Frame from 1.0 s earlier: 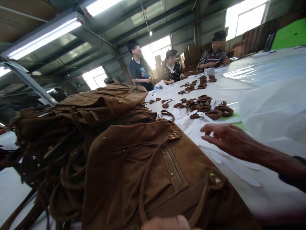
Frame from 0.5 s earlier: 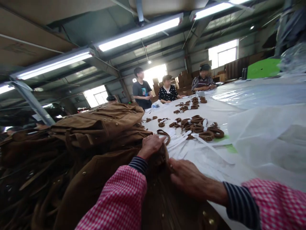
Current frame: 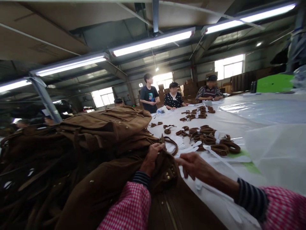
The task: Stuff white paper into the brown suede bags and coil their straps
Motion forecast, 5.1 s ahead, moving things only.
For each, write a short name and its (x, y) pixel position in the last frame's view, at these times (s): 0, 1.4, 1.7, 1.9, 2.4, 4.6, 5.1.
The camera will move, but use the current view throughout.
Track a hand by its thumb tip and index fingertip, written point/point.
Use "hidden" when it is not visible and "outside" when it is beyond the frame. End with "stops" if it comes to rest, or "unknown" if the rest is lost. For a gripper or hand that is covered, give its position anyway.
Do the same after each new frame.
brown suede bag with zipper: (148, 198) hidden (161, 163) (151, 192) (153, 208) hidden hidden

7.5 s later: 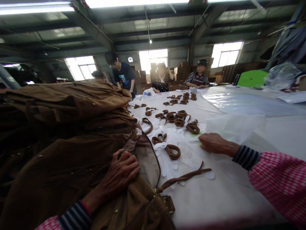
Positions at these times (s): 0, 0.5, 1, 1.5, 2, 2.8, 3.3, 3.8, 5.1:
brown suede bag with zipper: (91, 188) (101, 201) (111, 216) (108, 216) (107, 213) (110, 207) (111, 207) (106, 214) (97, 216)
small light green tag: hidden hidden hidden (205, 137) (191, 142) (142, 155) (141, 157) hidden hidden

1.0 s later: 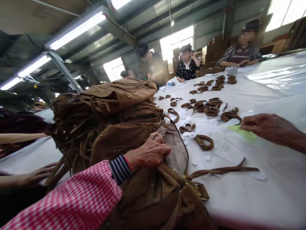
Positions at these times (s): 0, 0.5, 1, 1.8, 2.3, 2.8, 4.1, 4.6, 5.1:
brown suede bag with zipper: (148, 182) (146, 182) (145, 179) (147, 176) (147, 176) (144, 180) (139, 179) (137, 170) (132, 145)
small light green tag: hidden (247, 127) (227, 130) (169, 141) (168, 142) hidden hidden hidden hidden
left hand: (162, 156)/(165, 157) (162, 156)/(166, 156) (163, 155)/(163, 156) (168, 157)/(164, 156) (162, 155)/(161, 154) (162, 154)/(160, 152) (183, 211)/(181, 183) (171, 187)/(171, 188) unknown
right hand: (240, 128)/(244, 130) (245, 125)/(251, 124) (225, 126)/(228, 128) (172, 140)/(171, 140) (171, 142)/(170, 138) (160, 147)/(159, 145) (206, 207)/(192, 181) (182, 170)/(183, 172) (171, 172)/(175, 173)

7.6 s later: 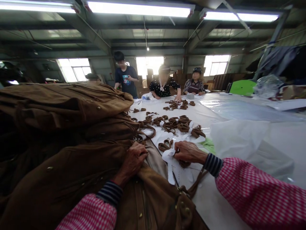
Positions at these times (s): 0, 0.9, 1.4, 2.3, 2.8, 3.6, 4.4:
brown suede bag with zipper: (115, 195) (125, 188) (122, 190) (127, 193) (130, 196) (111, 200) (112, 201)
left hand: (147, 154)/(148, 156) (147, 153)/(148, 154) (147, 153)/(147, 155) (146, 153)/(147, 156) (146, 153)/(146, 155) (141, 153)/(141, 157) (142, 153)/(142, 156)
right hand: (176, 156)/(176, 152) (199, 159)/(198, 160) (203, 163)/(207, 172) (227, 216)/(230, 221) (210, 171)/(216, 176) (149, 162)/(151, 166) (147, 162)/(149, 164)

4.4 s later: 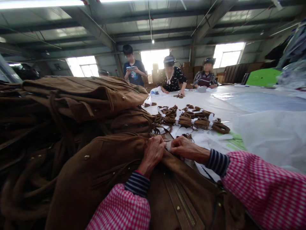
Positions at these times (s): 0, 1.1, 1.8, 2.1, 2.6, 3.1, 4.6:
brown suede bag with zipper: (141, 188) (141, 176) (142, 181) (143, 181) (140, 179) (143, 185) (144, 188)
coiled brown strap with white paper wrap: (197, 149) (197, 149) (197, 149) (197, 149) (197, 149) (195, 161) (198, 163)
right hand: (171, 152)/(174, 155) (195, 140)/(196, 143) (196, 136)/(198, 141) (195, 135)/(195, 138) (193, 134)/(191, 136) (180, 140)/(178, 147) (174, 145)/(171, 147)

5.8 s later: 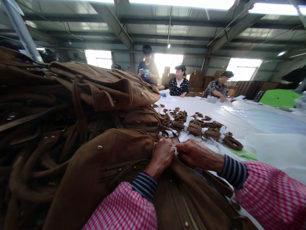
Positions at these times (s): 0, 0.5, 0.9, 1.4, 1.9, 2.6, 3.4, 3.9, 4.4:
coiled brown strap with white paper wrap: (213, 179) (213, 179) (212, 179) (208, 176) (207, 178) (206, 180) hidden hidden (205, 172)
right hand: (185, 155)/(183, 157) (185, 155)/(183, 158) (183, 154)/(178, 155) (181, 153)/(174, 152) (179, 153)/(169, 144) (179, 154)/(170, 147) (182, 157)/(178, 159) (182, 156)/(179, 159) (192, 153)/(190, 155)

